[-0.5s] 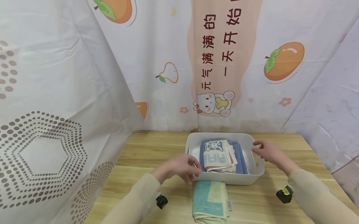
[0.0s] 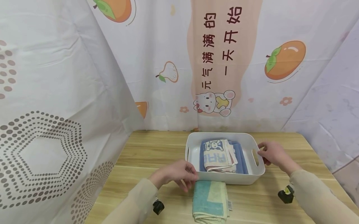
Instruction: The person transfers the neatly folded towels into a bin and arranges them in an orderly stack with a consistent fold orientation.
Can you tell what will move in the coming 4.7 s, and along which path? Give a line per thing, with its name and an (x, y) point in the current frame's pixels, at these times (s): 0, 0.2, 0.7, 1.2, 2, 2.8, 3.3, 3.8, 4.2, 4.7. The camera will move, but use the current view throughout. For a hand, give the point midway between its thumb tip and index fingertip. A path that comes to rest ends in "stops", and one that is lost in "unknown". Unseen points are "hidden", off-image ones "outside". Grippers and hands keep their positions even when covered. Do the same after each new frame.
left hand: (196, 181) (196, 182) (194, 186) (195, 191) (195, 191) (196, 191) (196, 194) stops

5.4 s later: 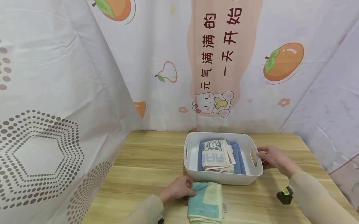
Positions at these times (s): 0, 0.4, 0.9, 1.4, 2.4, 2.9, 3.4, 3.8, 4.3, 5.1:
teal and pale yellow folded towel: (205, 202) (206, 202) (208, 203) (212, 200) (213, 177) (213, 169) (213, 166) (214, 165) stops
left hand: (193, 195) (195, 194) (197, 196) (201, 189) (201, 165) (200, 159) (200, 157) stops
right hand: (257, 155) (257, 155) (257, 155) (257, 154) (257, 147) (244, 141) (231, 142) (229, 143) (224, 148) (220, 157)

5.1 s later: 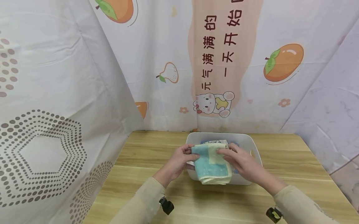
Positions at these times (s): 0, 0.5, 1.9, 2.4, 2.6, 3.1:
teal and pale yellow folded towel: (213, 162) (213, 160) (218, 153) (220, 152) (220, 153) hidden
left hand: (199, 154) (199, 152) (211, 147) stops
right hand: (220, 156) (221, 155) (227, 146) stops

